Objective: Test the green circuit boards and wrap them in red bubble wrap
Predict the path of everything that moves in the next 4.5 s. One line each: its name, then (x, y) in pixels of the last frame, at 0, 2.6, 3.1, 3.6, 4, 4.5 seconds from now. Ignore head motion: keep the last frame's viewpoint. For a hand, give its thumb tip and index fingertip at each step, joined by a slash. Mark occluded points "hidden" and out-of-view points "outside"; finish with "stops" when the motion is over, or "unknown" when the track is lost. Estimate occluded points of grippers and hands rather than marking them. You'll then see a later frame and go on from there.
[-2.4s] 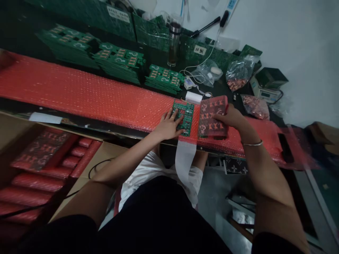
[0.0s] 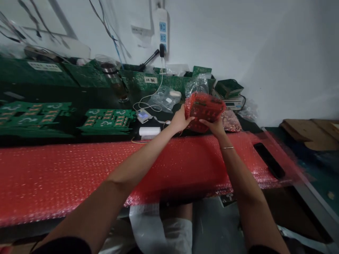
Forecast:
red bubble-wrapped board bundle: (204, 111) outside outside outside hidden outside
left hand: (193, 119)/(188, 108) outside outside unknown

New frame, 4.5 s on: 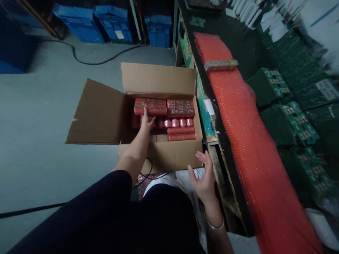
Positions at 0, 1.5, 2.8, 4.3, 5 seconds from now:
red bubble-wrapped board bundle: (150, 107) (154, 117) (151, 132) (155, 132) (155, 132)
red bubble-wrapped board bundle: (180, 108) (180, 108) (178, 108) (182, 112) (173, 125)
left hand: (145, 106)/(149, 106) (150, 126)/(147, 115) (158, 134)/(165, 129) (161, 136)/(165, 130) (153, 113)/(164, 115)
right hand: (190, 166)/(205, 151) (192, 177)/(207, 161) (182, 114)/(179, 106) (188, 113)/(189, 112) (179, 126)/(180, 126)

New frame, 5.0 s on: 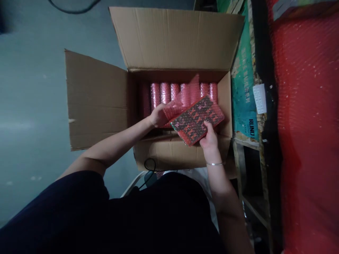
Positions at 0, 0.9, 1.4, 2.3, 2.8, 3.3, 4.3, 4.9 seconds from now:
red bubble-wrapped board bundle: (197, 120) (165, 129) (172, 134) (171, 131) (171, 130) hidden hidden hidden
left hand: (171, 104)/(184, 103) (153, 139)/(165, 128) (168, 141)/(172, 130) (172, 134)/(178, 134) (174, 135)/(177, 123) (235, 152)/(238, 147) (337, 183)/outside outside
right hand: (205, 121)/(205, 120) (180, 134)/(175, 136) (203, 153)/(200, 150) (205, 160)/(202, 158) (219, 177)/(211, 174) unknown

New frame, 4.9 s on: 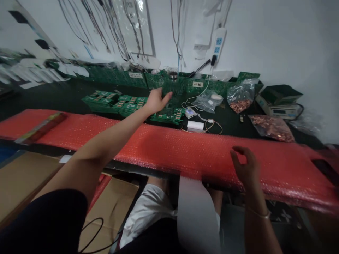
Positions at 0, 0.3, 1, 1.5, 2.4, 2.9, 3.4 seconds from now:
green circuit board: (172, 92) (205, 135) (253, 156) stops
green circuit board: hidden hidden (215, 149) (224, 152) (226, 154) stops
green circuit board: hidden hidden hidden (189, 145) (197, 149) (203, 147) (203, 147)
green circuit board: hidden hidden hidden hidden (171, 147) (178, 147) (178, 147)
left hand: (172, 95)/(168, 97) (198, 117)/(199, 122) (203, 131)/(206, 136) (177, 128)/(184, 133) (171, 139)/(168, 136) (175, 128)/(171, 121) (164, 114)/(168, 113)
right hand: (229, 150)/(230, 148) (211, 135)/(213, 136) (229, 151)/(231, 153) (227, 148)/(231, 146) (188, 158)/(193, 145) (193, 159)/(199, 147) (194, 160)/(198, 148)

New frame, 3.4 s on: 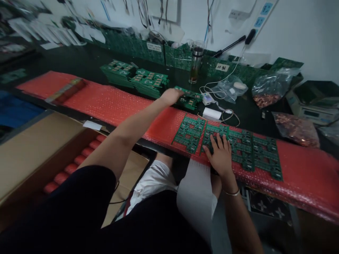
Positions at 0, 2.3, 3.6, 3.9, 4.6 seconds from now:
green circuit board: (188, 97) (177, 123) stops
left hand: (180, 96)/(184, 95) (213, 108)/(211, 111) (314, 160)/(308, 167) (313, 169)/(308, 171) (311, 177)/(306, 178)
right hand: (205, 146)/(210, 136) (263, 168)/(250, 167) (314, 171)/(307, 166) (335, 184)/outside (333, 196)/outside

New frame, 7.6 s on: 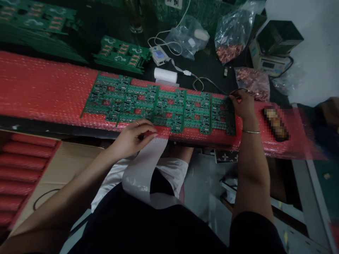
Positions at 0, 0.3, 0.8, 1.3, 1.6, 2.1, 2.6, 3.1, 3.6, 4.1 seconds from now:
red test probe: (237, 99) (237, 100) (237, 101) (235, 101) (234, 100) (233, 99) (232, 99) (244, 100) (240, 124) (238, 125)
left hand: (155, 134)/(157, 134) (160, 146)/(160, 139) (160, 149)/(161, 146) (160, 144)/(161, 147) (205, 107)/(206, 109) (224, 103)/(223, 107) (225, 102)/(224, 101) (225, 112)/(225, 109) (192, 116)/(194, 115) (162, 147)/(165, 142)
right hand: (229, 96)/(228, 97) (229, 98)/(228, 98) (229, 97)/(229, 98) (228, 98)/(227, 97) (228, 96)/(226, 97) (227, 95)/(224, 95) (227, 94)/(224, 94) (238, 99)/(234, 101) (231, 119)/(230, 121) (230, 120)/(229, 121)

